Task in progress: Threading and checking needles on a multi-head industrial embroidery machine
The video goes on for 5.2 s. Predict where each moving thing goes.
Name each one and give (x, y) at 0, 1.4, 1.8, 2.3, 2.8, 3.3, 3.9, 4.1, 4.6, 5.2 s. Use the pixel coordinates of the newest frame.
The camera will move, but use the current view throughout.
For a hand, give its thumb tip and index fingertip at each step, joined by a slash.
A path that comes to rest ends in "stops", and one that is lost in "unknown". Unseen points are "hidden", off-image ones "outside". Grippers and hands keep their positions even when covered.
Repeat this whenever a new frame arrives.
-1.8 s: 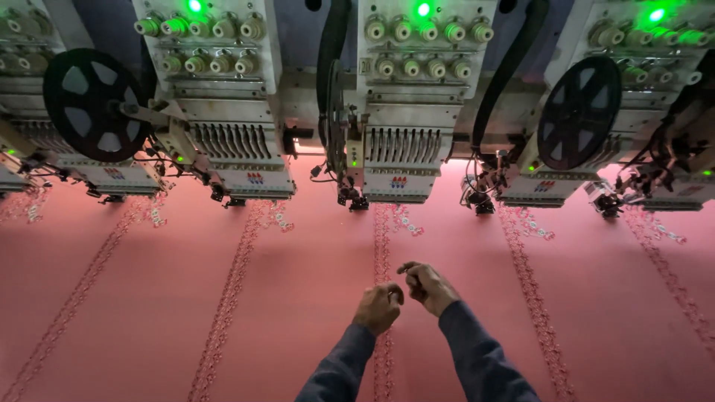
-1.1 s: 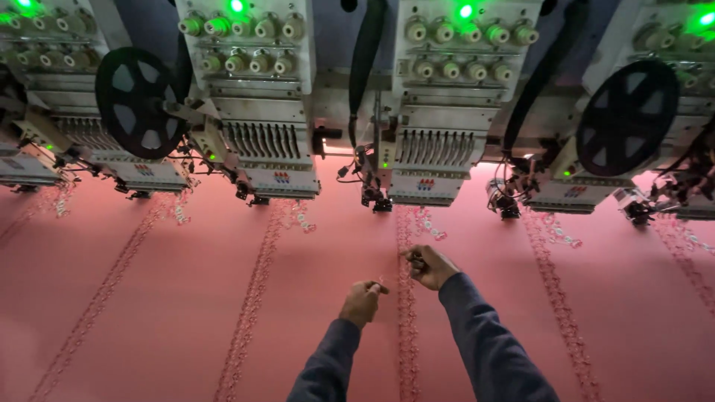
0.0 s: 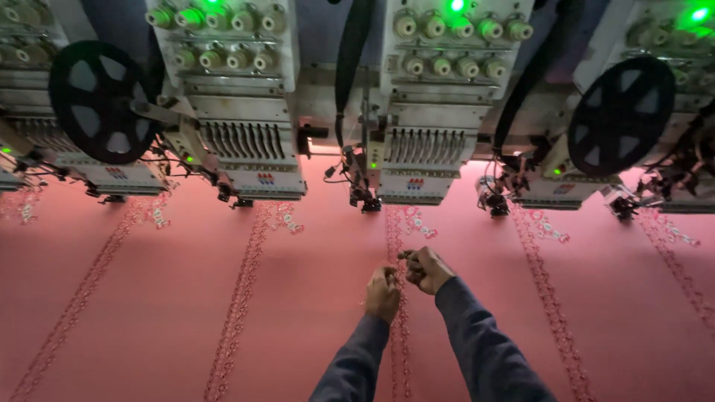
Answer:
left hand: (390, 274)/(395, 271) (305, 317)/(314, 319) (308, 354)/(317, 360) (167, 367)/(165, 386) (247, 348)/(260, 347) (288, 332)/(302, 338) (282, 277)/(284, 281) (290, 253)/(292, 252) (302, 220)/(301, 212) (302, 228)/(302, 218)
right hand: (410, 256)/(415, 258) (322, 350)/(319, 368) (297, 327)/(288, 335) (210, 369)/(196, 377) (247, 375)/(238, 386) (333, 332)/(325, 335) (308, 297)/(303, 292) (314, 285)/(310, 280) (310, 273)/(310, 267) (308, 274)/(309, 269)

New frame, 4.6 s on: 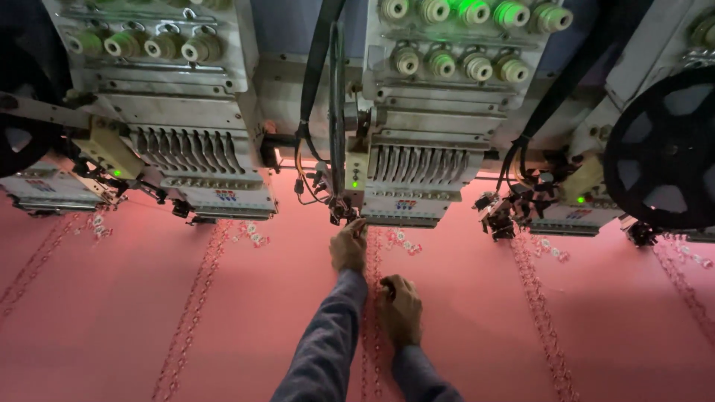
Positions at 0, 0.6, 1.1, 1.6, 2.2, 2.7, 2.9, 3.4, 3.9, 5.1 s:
bunch of pale thread scraps: hidden hidden hidden (363, 314) (352, 309) (319, 313) (265, 314) (190, 320) (120, 326) hidden
left hand: (365, 227)/(363, 218) (363, 236)/(362, 225) (363, 255)/(368, 254) (372, 325)/(373, 333) (359, 317)/(366, 319) (312, 294)/(317, 288) (249, 297)/(247, 297) (172, 292)/(173, 287) (109, 316)/(102, 290) (11, 242)/outside
right hand: (385, 291)/(383, 284) (383, 292)/(382, 286) (387, 287)/(383, 283) (385, 266)/(377, 258) (372, 222)/(365, 217) (369, 246)/(372, 250) (309, 283)/(310, 279) (184, 305)/(189, 298) (143, 307)/(153, 305) (19, 331)/(34, 322)

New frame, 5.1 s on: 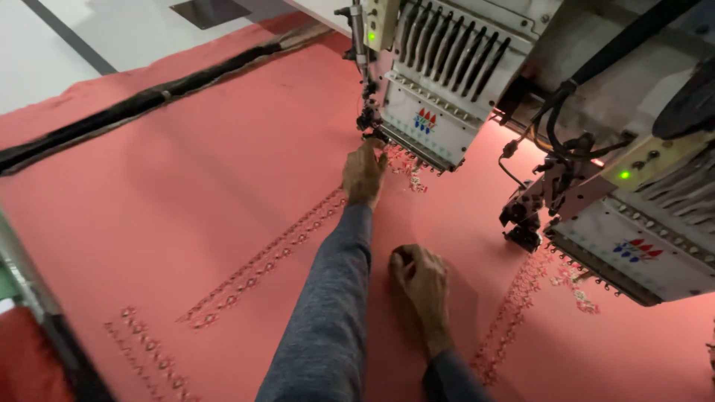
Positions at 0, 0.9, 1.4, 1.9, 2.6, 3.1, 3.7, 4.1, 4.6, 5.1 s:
left hand: (384, 155)/(381, 145) (372, 151)/(374, 151) (394, 133)/(390, 131) (354, 132)/(365, 130) (336, 202)/(348, 201) (396, 232)/(411, 240) (401, 168)/(389, 161) (402, 170)/(385, 159) (416, 186)/(414, 185) (416, 186)/(416, 195)
right hand: (390, 256)/(399, 254) (398, 248)/(395, 250) (390, 246)/(394, 244) (387, 247)/(397, 244) (394, 303)/(408, 268) (416, 319)/(425, 265) (414, 344)/(413, 299) (410, 327)/(406, 282) (424, 287)/(411, 256) (429, 290)/(418, 261)

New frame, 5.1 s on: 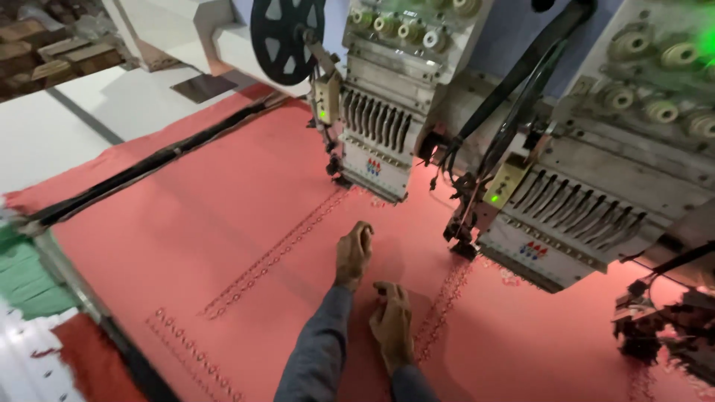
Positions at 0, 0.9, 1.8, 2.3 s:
left hand: (368, 228)/(371, 234) (316, 291)/(325, 289) (294, 262)/(287, 251) (387, 328)/(384, 344)
right hand: (385, 308)/(375, 285) (425, 385)/(419, 342) (415, 375)/(409, 353) (426, 397)/(419, 348)

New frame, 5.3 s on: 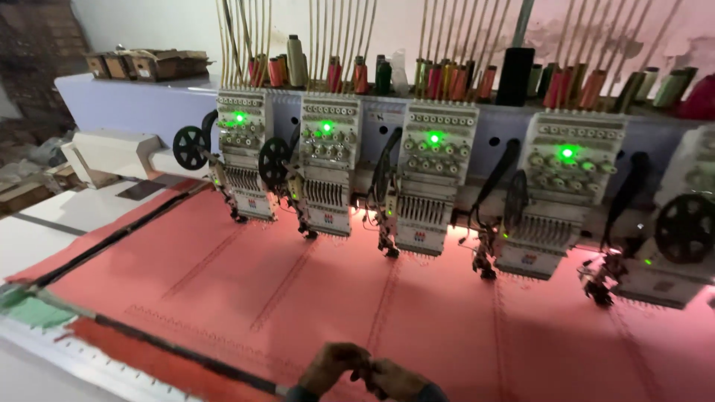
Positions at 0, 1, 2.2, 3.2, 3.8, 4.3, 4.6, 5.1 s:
left hand: (349, 359)/(361, 359) outside unknown
right hand: (374, 376)/(358, 383) outside unknown

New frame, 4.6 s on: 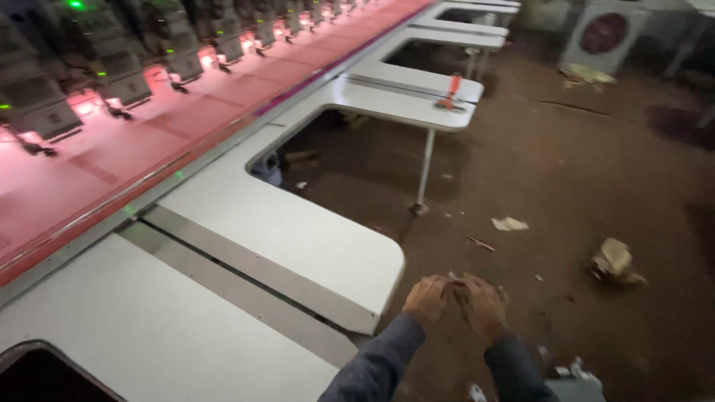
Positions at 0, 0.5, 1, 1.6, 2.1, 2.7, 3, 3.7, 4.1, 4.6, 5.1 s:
left hand: (446, 290)/(453, 282) (407, 230)/(407, 227) (386, 200)/(387, 194) (361, 169)/(360, 160) (334, 163)/(324, 152) (337, 159)/(327, 145) (365, 149)/(354, 135) (408, 119)/(402, 106) (414, 119)/(408, 109) (406, 139)/(401, 123) (397, 135)/(392, 120)
right hand: (457, 291)/(456, 277) (415, 240)/(410, 225) (403, 215)/(386, 200) (377, 172)/(362, 164) (335, 163)/(324, 160) (344, 150)/(329, 147) (368, 142)/(356, 139) (410, 113)/(402, 112) (418, 114)/(410, 112) (415, 131)/(405, 124) (405, 123)/(396, 118)

